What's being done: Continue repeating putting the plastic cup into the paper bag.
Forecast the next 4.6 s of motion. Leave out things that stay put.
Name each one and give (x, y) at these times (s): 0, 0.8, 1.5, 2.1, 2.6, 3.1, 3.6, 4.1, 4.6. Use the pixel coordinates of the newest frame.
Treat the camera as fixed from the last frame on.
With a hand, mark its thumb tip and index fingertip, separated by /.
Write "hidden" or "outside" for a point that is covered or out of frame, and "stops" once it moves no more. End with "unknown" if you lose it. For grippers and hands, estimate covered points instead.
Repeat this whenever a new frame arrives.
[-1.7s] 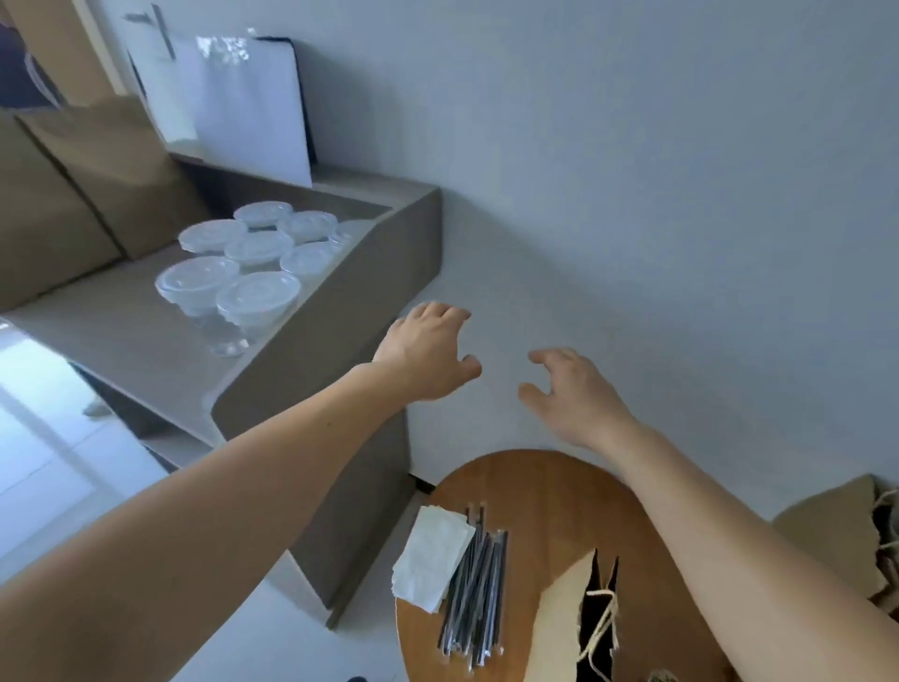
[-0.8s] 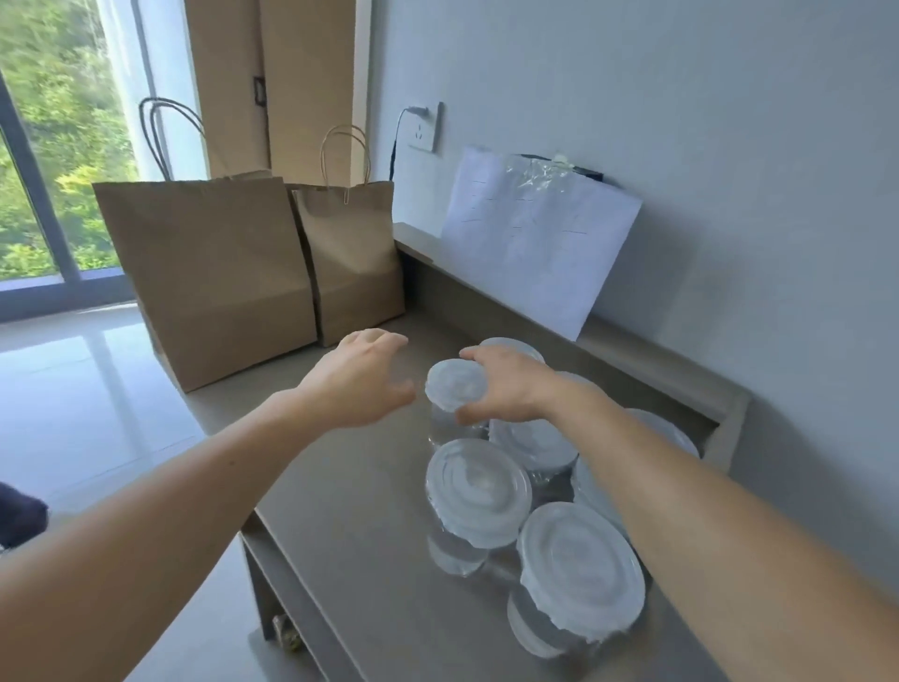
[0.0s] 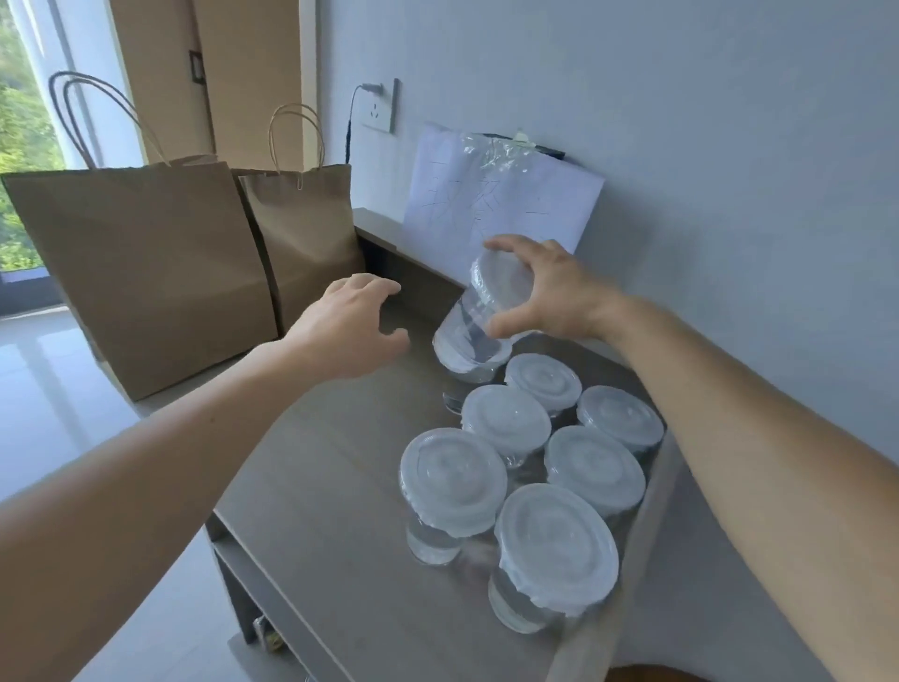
clear lidded plastic cup: (490, 298) outside outside outside outside outside outside outside outside
left hand: (404, 329)/(395, 278) outside outside outside outside outside outside outside outside
right hand: (488, 331)/(484, 240) outside outside outside outside outside outside outside outside

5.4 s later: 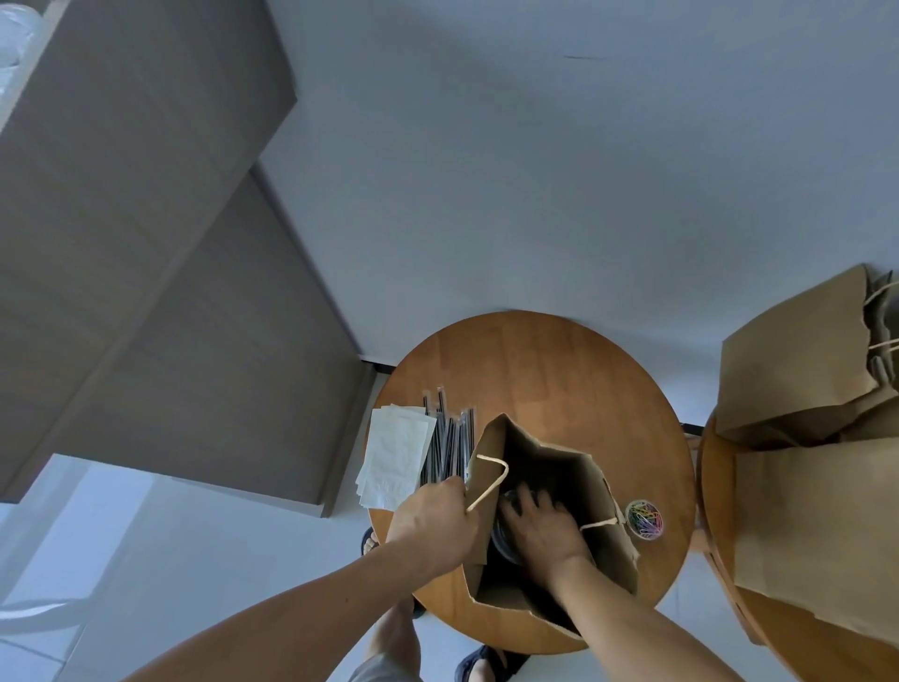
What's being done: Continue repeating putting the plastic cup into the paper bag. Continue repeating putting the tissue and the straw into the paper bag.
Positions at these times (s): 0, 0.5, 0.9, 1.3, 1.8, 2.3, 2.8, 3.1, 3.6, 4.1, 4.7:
clear lidded plastic cup: (508, 529) (518, 518) (534, 532) hidden hidden hidden hidden hidden hidden hidden hidden
brown paper bag with handles: (545, 527) (540, 529) (543, 523) (525, 532) (536, 497) stops
white tissue: (396, 456) (396, 456) (396, 456) (396, 456) (396, 456) (396, 456) (397, 454) (400, 458) (400, 449) (403, 450) (410, 378)
wrapped black straw: hidden hidden hidden hidden hidden hidden hidden hidden (471, 456) (467, 465) (433, 380)
left hand: (465, 497)/(470, 505) (478, 501)/(478, 510) (510, 528)/(509, 524) (500, 528)/(511, 512) (385, 404)/(392, 400) (372, 425)/(379, 422) (373, 428)/(378, 425) (387, 426)/(381, 425) (392, 434)/(395, 436) (396, 432)/(399, 435) (396, 363)/(403, 368)
right hand: (526, 547)/(503, 489) (539, 545)/(539, 520) (606, 486)/(596, 474) (592, 449)/(575, 424) (438, 440)/(436, 437) (409, 453)/(421, 461) (415, 455)/(416, 458) (410, 455)/(415, 447) (464, 483)/(479, 473) (468, 476)/(473, 486) (430, 396)/(425, 402)

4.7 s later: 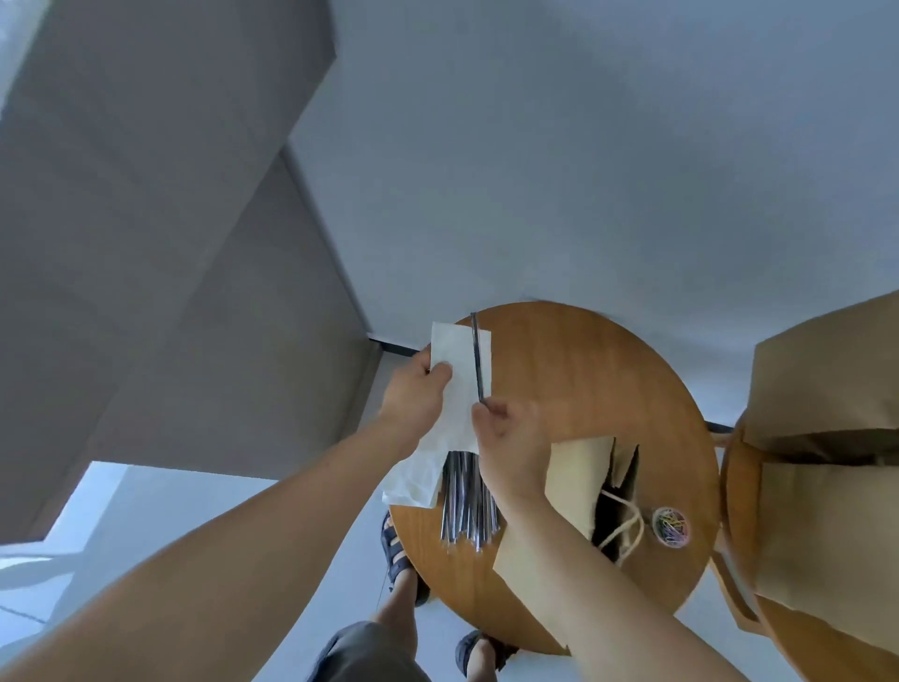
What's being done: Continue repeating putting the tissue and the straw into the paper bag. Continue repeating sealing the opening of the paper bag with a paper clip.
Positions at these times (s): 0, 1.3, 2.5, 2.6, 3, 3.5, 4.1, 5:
brown paper bag with handles: (583, 513) (583, 513) (602, 551) (600, 550) (593, 539) (578, 551) (603, 550) (628, 537)
white tissue: (459, 387) (703, 419) (564, 518) (558, 519) (561, 543) (592, 555) hidden hidden
wrapped black straw: (479, 387) (667, 405) (558, 512) (556, 511) (567, 520) hidden hidden hidden
left hand: (442, 368)/(450, 374) (532, 598)/(532, 523) (546, 532)/(544, 551) (546, 533)/(543, 550) (537, 532)/(536, 534) (576, 605)/(570, 540) (588, 546)/(581, 579) (615, 492)/(611, 491)
right hand: (478, 406)/(471, 411) (656, 426)/(664, 430) (567, 527)/(563, 523) (563, 524)/(562, 515) (583, 514)/(589, 476) (664, 525)/(658, 507) (655, 556)/(652, 502) (718, 510)/(710, 520)

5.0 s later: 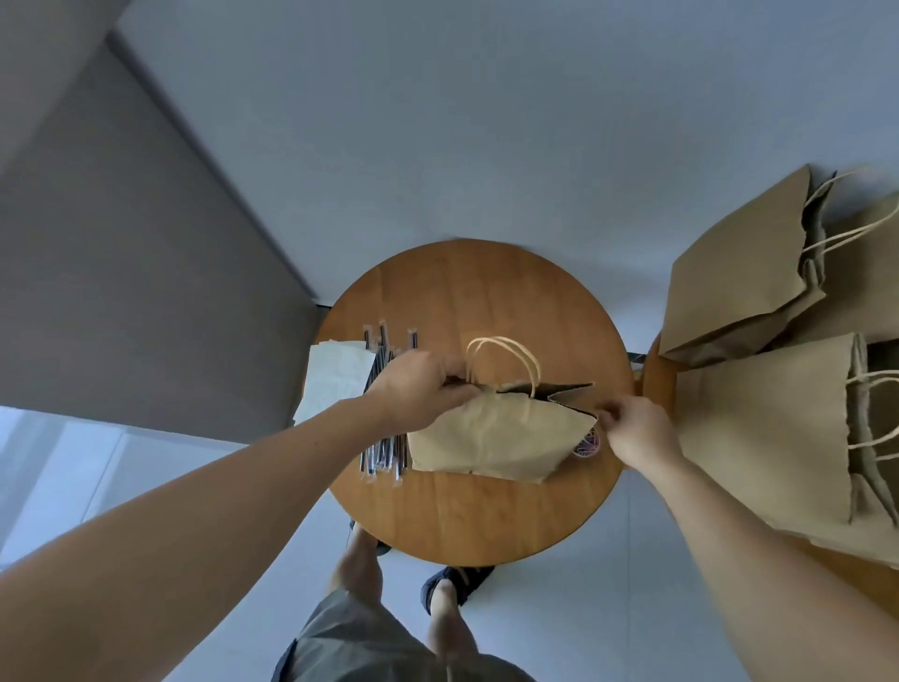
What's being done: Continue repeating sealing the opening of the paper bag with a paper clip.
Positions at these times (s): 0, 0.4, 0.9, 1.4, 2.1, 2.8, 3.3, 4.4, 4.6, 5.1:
left hand: (476, 388)/(476, 389) (470, 392)/(458, 400) (472, 392)/(465, 399) (472, 397)/(466, 402) (468, 395)/(463, 402) (468, 393)/(469, 397) (470, 388)/(472, 395) (473, 399)/(479, 400) (474, 400)/(484, 398) (475, 398)/(477, 403)
right hand: (602, 410)/(598, 421) (590, 436)/(595, 452) (586, 437)/(593, 444) (586, 436)/(589, 441) (483, 399)/(481, 391) (484, 382)/(481, 380) (487, 383)/(484, 378) (490, 385)/(488, 386) (492, 386)/(488, 383) (491, 397)/(494, 394)

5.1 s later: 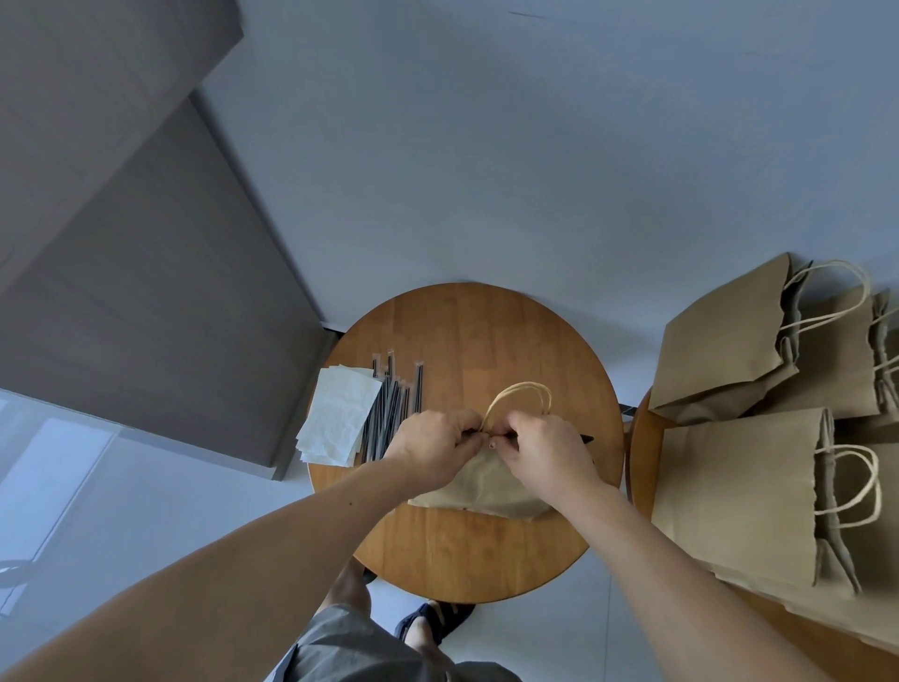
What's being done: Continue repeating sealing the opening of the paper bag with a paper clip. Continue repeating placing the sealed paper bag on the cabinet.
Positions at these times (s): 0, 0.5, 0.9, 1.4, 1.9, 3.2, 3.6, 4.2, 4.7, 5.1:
brown paper bag with handles: (487, 478) (479, 481) (489, 480) (484, 464) hidden hidden outside outside outside outside
red paper clip: (489, 437) (485, 448) (478, 446) (486, 389) (37, 94) hidden outside outside hidden hidden
left hand: (478, 433)/(479, 438) (468, 450)/(476, 446) (409, 468)/(417, 426) (399, 419)/(413, 426) outside unknown
right hand: (493, 434)/(496, 431) (505, 450)/(505, 448) (542, 478)/(552, 422) (578, 412)/(581, 422) (373, 157)/(405, 159) outside outside outside outside outside

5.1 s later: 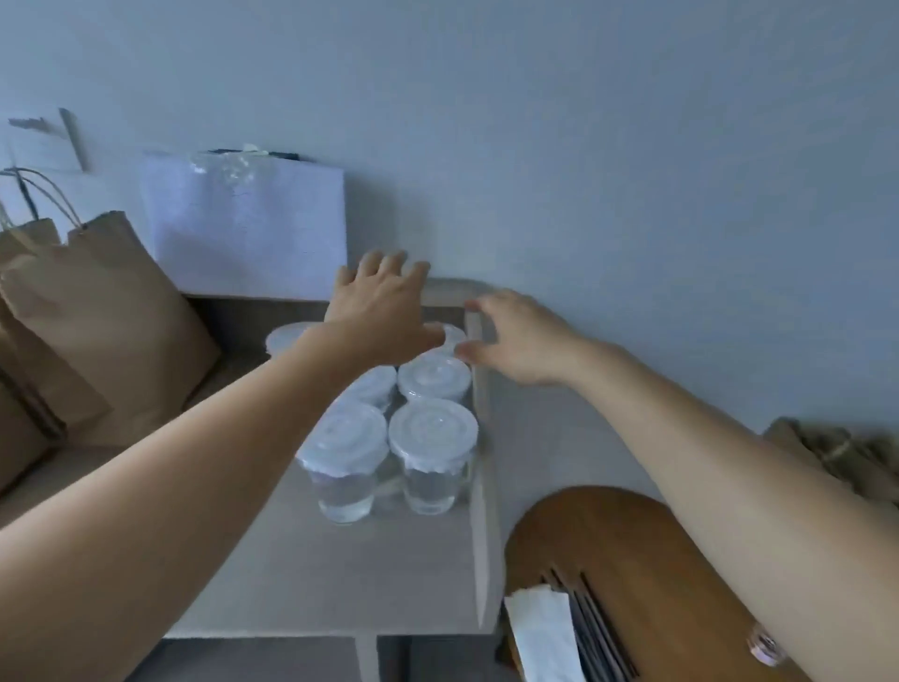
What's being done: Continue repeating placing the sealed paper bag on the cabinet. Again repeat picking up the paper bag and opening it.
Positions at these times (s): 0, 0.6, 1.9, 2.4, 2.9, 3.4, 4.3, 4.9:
brown paper bag with handles: outside outside outside (800, 542) (786, 593) (808, 592) (826, 584) (826, 584)
left hand: (442, 325)/(424, 261) (809, 505)/(782, 443) (856, 576)/(816, 532) (755, 560)/(719, 529) (780, 636)/(718, 596) (745, 615)/(731, 628) (736, 612)/(688, 562) (657, 408)/(622, 364)
right hand: (452, 347)/(468, 301) (870, 536)/(871, 507) outside (796, 553)/(812, 564) (777, 622)/(794, 643) (787, 622)/(803, 623) (798, 595)/(765, 555) (685, 424)/(660, 395)

